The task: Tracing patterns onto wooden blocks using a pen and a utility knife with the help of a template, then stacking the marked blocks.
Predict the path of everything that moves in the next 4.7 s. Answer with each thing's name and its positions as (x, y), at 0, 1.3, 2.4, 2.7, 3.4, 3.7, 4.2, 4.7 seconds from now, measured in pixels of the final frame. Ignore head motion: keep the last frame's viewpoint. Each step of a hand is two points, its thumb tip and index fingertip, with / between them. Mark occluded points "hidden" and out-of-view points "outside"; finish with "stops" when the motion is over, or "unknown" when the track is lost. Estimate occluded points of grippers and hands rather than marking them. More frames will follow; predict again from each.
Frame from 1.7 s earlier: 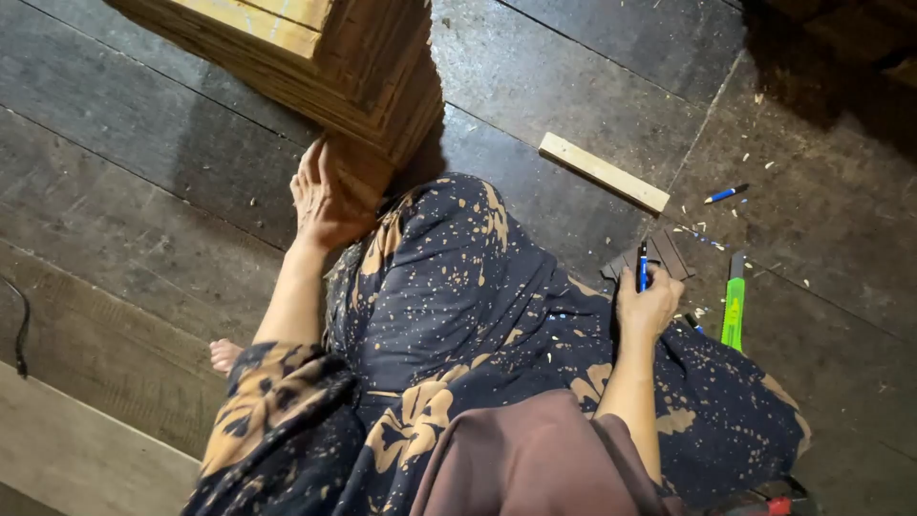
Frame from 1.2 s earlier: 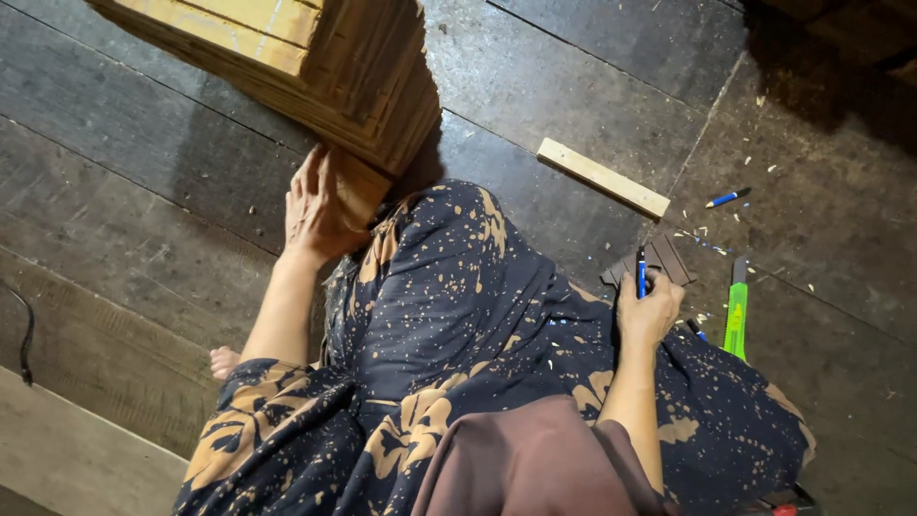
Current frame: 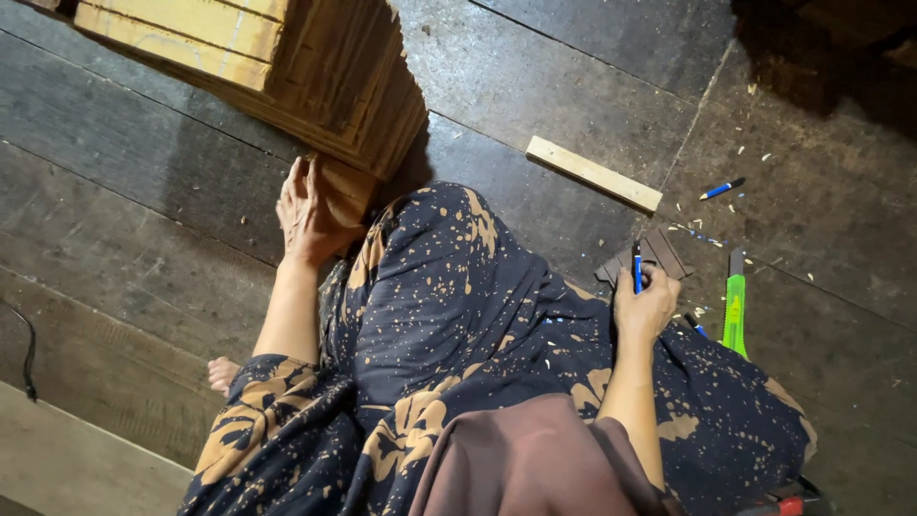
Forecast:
grooved wooden block with white outline: (341, 193) (316, 222) (482, 136) (492, 89) (463, 34) (467, 27) stops
left hand: (365, 234)/(315, 154) (346, 258)/(293, 188) (511, 185)/(466, 103) (516, 128)/(483, 41) (490, 85)/(454, 2) (493, 75)/(459, 3) (494, 66)/(461, 2) (500, 64)/outside

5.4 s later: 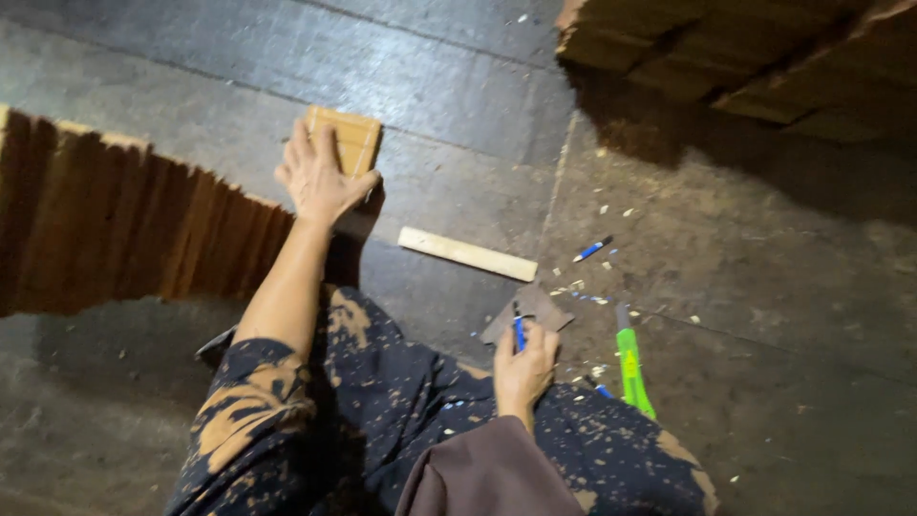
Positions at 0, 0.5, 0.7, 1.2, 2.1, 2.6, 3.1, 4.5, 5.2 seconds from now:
grooved wooden block with white outline: (340, 146) (358, 166) stops
plain grooved wooden block: hidden outside outside (580, 130) (484, 309) (487, 303) stops
dark brown cut-out template: (527, 317) (545, 319) (538, 318) (540, 328) (565, 334) (501, 322) (488, 308) stops
long blue pen with black end: (519, 327) (525, 329) (527, 328) (534, 327) (555, 336) (495, 346) (494, 336) (550, 340) (522, 335)
left hand: (379, 176)/(331, 127) (630, 43)/outside (643, 42)/(640, 6) (534, 205)/(575, 100) (474, 362)/(480, 303) (460, 320)/(463, 293) (464, 316)/(466, 286) (484, 341)/(490, 292) (478, 310)/(463, 268)
right hand: (505, 336)/(520, 330) (507, 330)/(525, 326) (504, 335)/(526, 326) (495, 347)/(537, 327) (533, 359)/(559, 348) (484, 358)/(500, 333) (478, 352)/(497, 325) (544, 326)/(547, 320) (501, 324)/(529, 313)

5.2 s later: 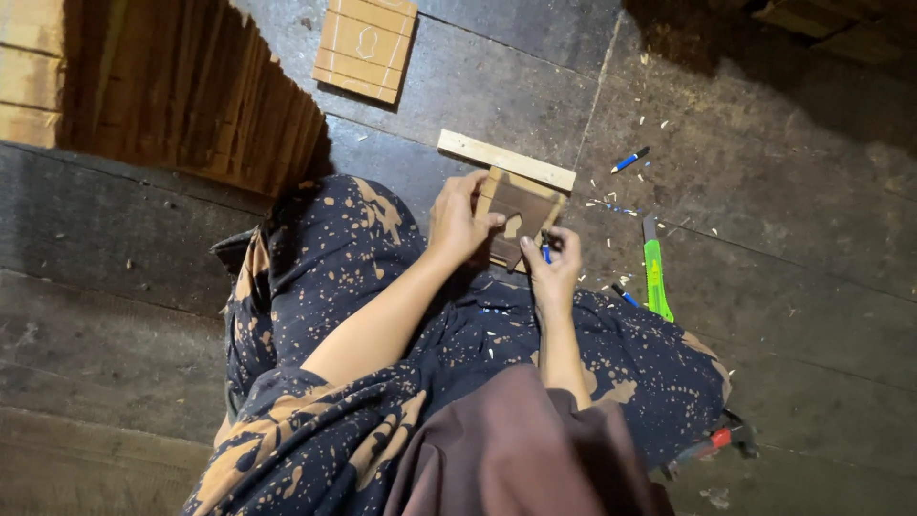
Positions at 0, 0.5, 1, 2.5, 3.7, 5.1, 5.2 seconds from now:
plain grooved wooden block: (517, 219) (543, 226) (527, 244) (512, 218) (514, 218) (507, 213) (507, 213)
dark brown cut-out template: (516, 224) (535, 235) (531, 243) (511, 220) stops
long blue pen with black end: (546, 251) (591, 264) (592, 255) (551, 225) (539, 247) (553, 296) (567, 273)
left hand: (502, 223)/(487, 177) (516, 216)/(519, 203) (514, 219)/(489, 170) (493, 224)/(481, 178) (476, 262)/(491, 179) (511, 250)/(515, 194) (511, 250)/(516, 194)
right hand: (525, 239)/(554, 228) (557, 235)/(582, 245) (557, 240)/(582, 233) (526, 224)/(548, 216) (502, 265)/(540, 227) (544, 285)/(543, 281) (557, 265)/(558, 259)

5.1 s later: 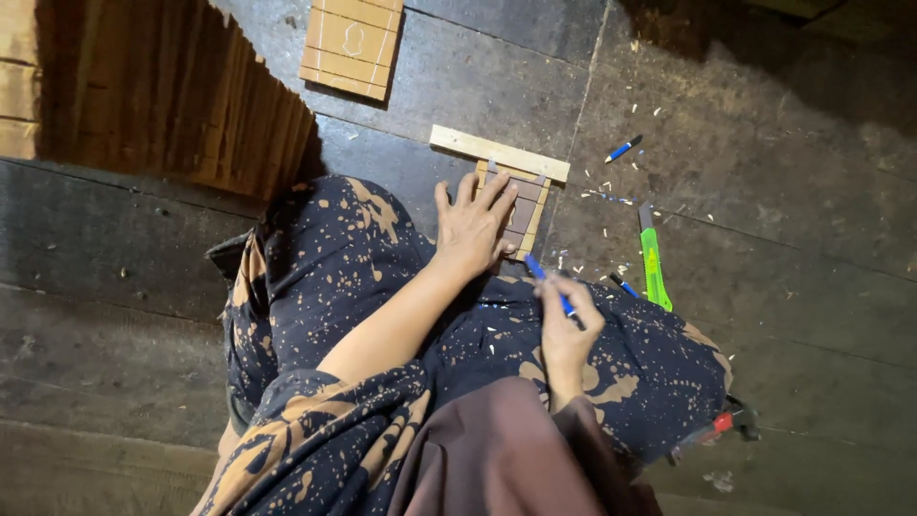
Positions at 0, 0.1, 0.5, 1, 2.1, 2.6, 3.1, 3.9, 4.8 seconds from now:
long blue pen with black end: (555, 291) (567, 267) (564, 216) (535, 292) hidden hidden (466, 252) (522, 191) (534, 154)
left hand: (510, 244)/(512, 187) (509, 245)/(513, 187) (508, 244)/(512, 187) (509, 245)/(512, 188) (499, 186)/(512, 99) (500, 186)/(512, 93) (504, 191)/(513, 97) (487, 197)/(469, 111) (481, 194)/(467, 107)
right hand: (544, 280)/(544, 277) (557, 259)/(558, 254) (556, 211)/(562, 204) (522, 289)/(520, 284) (464, 211)/(468, 195) (456, 255)/(455, 238) (458, 282)/(456, 260) (505, 185)/(510, 178) (514, 168)/(516, 152)

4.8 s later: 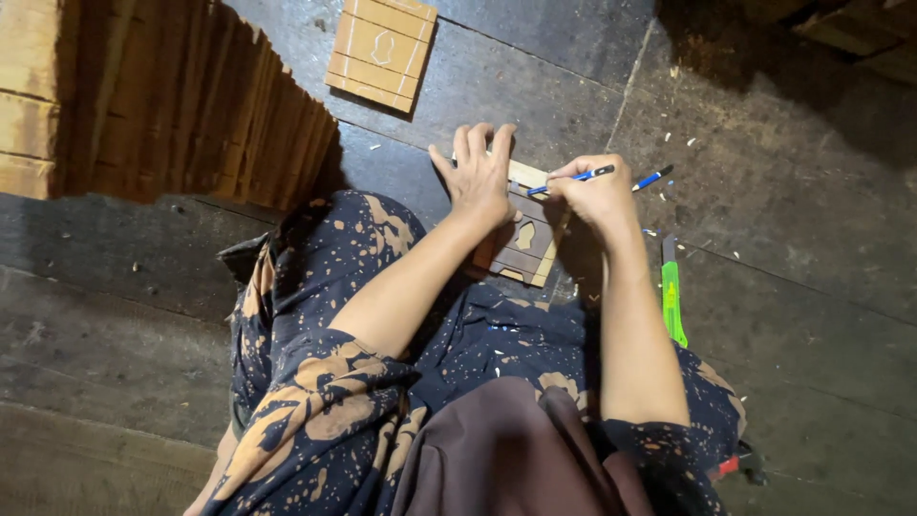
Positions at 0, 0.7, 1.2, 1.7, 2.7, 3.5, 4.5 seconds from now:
long blue pen with black end: (570, 181) (588, 180) (584, 268) (546, 267) (555, 269) (568, 251) (546, 239)
right hand: (549, 193)/(553, 177) (579, 188)/(570, 179) (576, 244)/(573, 242) (536, 256)/(534, 251) (541, 266)/(541, 257) (556, 259)/(548, 248) (526, 261)/(528, 251)

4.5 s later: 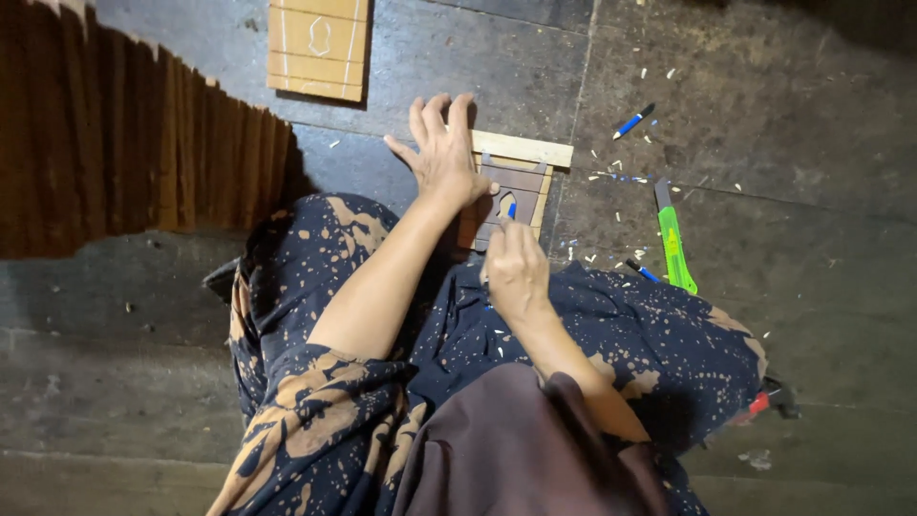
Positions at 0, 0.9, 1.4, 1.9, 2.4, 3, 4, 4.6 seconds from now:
dark brown cut-out template: (507, 205) (515, 204) (503, 219) (503, 211) (499, 212) (506, 202) (505, 201) (557, 230)
long blue pen with black end: (512, 215) (517, 221) (522, 197) (527, 174) (515, 178) (511, 287) (510, 286) (535, 263)
left hand: (486, 187)/(466, 100) (492, 187)/(475, 102) (491, 190)/(474, 103) (485, 190)/(469, 101) (481, 188)/(466, 102) (487, 184)/(464, 99) (481, 182)/(469, 101) (488, 175)/(460, 128)
right hand: (496, 240)/(497, 231) (496, 240)/(494, 238) (514, 208)/(523, 203) (515, 195)/(514, 200) (517, 199)/(520, 200) (499, 282)/(495, 265) (507, 279)/(502, 261) (534, 267)/(550, 243)

